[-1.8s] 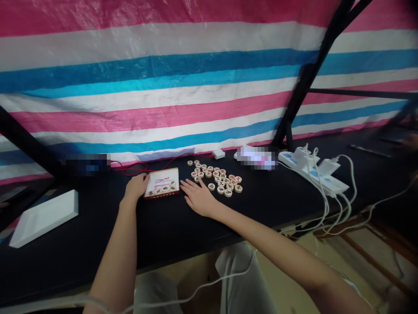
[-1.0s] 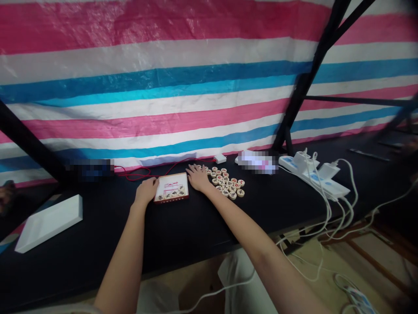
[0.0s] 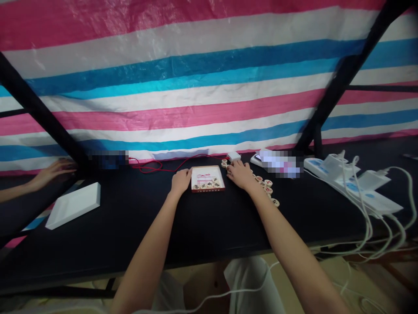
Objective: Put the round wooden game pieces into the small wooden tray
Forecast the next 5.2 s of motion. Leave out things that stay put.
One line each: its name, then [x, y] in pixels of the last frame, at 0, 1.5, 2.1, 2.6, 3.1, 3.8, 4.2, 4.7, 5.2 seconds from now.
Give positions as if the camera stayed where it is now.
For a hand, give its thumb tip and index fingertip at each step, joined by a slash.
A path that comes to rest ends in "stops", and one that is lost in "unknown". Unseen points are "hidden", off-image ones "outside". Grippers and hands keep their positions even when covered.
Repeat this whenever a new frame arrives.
round wooden game piece: [229, 170] [212, 176] [218, 169] [212, 175] [213, 177] stops
round wooden game piece: hidden hidden hidden hidden hidden hidden hidden [251, 177] [246, 170]
right hand: [228, 173]/[228, 169] [212, 178]/[212, 175] [218, 172]/[218, 169] [211, 175]/[212, 172] [211, 179]/[212, 176] [230, 175]/[231, 174] [238, 175]/[236, 173] [251, 178]/[249, 174] [246, 173]/[245, 169]

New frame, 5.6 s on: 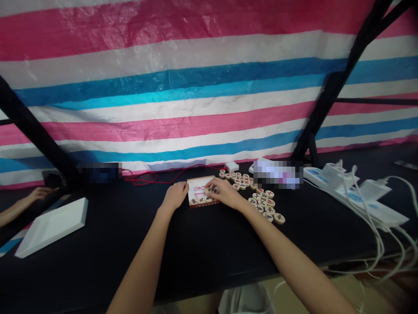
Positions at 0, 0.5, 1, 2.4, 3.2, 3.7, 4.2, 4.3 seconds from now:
round wooden game piece: hidden hidden [255, 201] [204, 192] stops
round wooden game piece: hidden hidden hidden [269, 220] [262, 210] [231, 204] [195, 193] [195, 193]
right hand: [208, 192]/[206, 189] [213, 189]/[210, 187] [253, 203]/[246, 202] [202, 192]/[204, 190] [259, 214]/[253, 207] [232, 208]/[229, 201] [196, 194]/[194, 190] [196, 195]/[194, 189]

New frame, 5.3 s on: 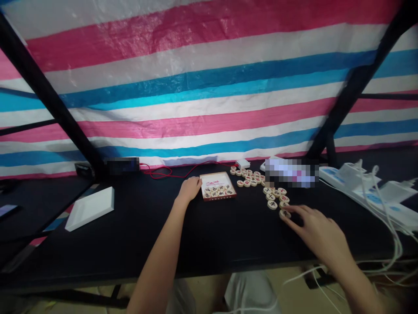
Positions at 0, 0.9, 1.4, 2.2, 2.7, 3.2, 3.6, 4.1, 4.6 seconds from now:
round wooden game piece: [285, 214] [229, 177] [225, 182] stops
round wooden game piece: [272, 205] [272, 205] [272, 205] [272, 205] [272, 205] [277, 206] [251, 203] [218, 177] [219, 181]
right hand: [280, 211]/[281, 205] [230, 179]/[227, 176] [225, 182]/[222, 180] [230, 178]/[229, 179] [230, 177]/[230, 182] [276, 209]/[269, 202] [250, 205]/[248, 203] [217, 178]/[215, 174] [219, 182]/[217, 179]

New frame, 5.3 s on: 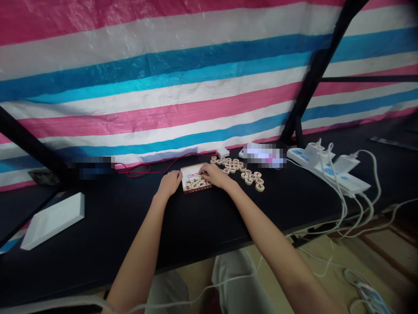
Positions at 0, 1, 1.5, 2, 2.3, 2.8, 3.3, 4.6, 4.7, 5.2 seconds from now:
round wooden game piece: [260, 188] [255, 188] [195, 169] [195, 173] [195, 176] [196, 176] [197, 176] hidden hidden hidden
round wooden game piece: hidden hidden [249, 181] [249, 181] [249, 181] [249, 181] [246, 179] [188, 177] stops
right hand: [202, 175]/[199, 176] [257, 193]/[251, 189] [197, 173]/[194, 168] [193, 174]/[195, 171] [195, 175]/[196, 176] [190, 178]/[190, 178] [242, 178]/[240, 175] [187, 177]/[189, 175] [188, 177]/[189, 176] [189, 176]/[190, 179]

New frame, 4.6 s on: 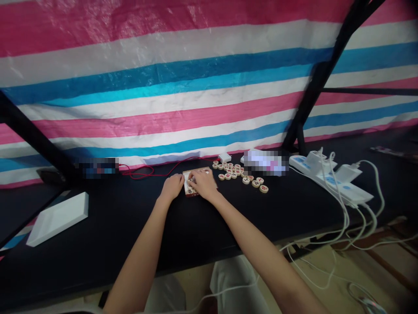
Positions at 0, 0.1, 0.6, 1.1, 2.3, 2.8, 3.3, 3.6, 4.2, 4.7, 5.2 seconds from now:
round wooden game piece: [264, 188] [264, 188] [264, 188] [264, 188] [264, 188] [262, 189] [245, 179] [208, 171] [206, 172] [207, 173] [209, 174]
right hand: [188, 180]/[190, 179] [189, 180]/[191, 180] [190, 180]/[191, 183] [193, 178]/[197, 181] [204, 175]/[203, 173] [266, 194]/[267, 189] [244, 181]/[242, 176] [207, 171]/[205, 168] [205, 171]/[204, 170] [206, 172]/[205, 174] [211, 169]/[210, 171]

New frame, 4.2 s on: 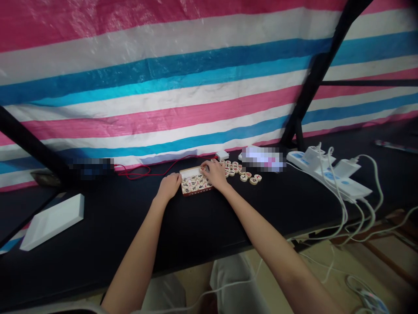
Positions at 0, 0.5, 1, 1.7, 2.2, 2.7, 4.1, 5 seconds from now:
round wooden game piece: hidden hidden hidden [250, 172] [250, 172] [196, 169] [199, 174] hidden
round wooden game piece: hidden hidden hidden hidden hidden hidden [236, 171] [195, 173]
right hand: [203, 170]/[202, 168] [204, 171]/[203, 173] [208, 167]/[208, 170] [251, 174]/[250, 170] [252, 172]/[248, 169] [197, 172]/[194, 168] [237, 167]/[238, 166] [194, 171]/[195, 169]

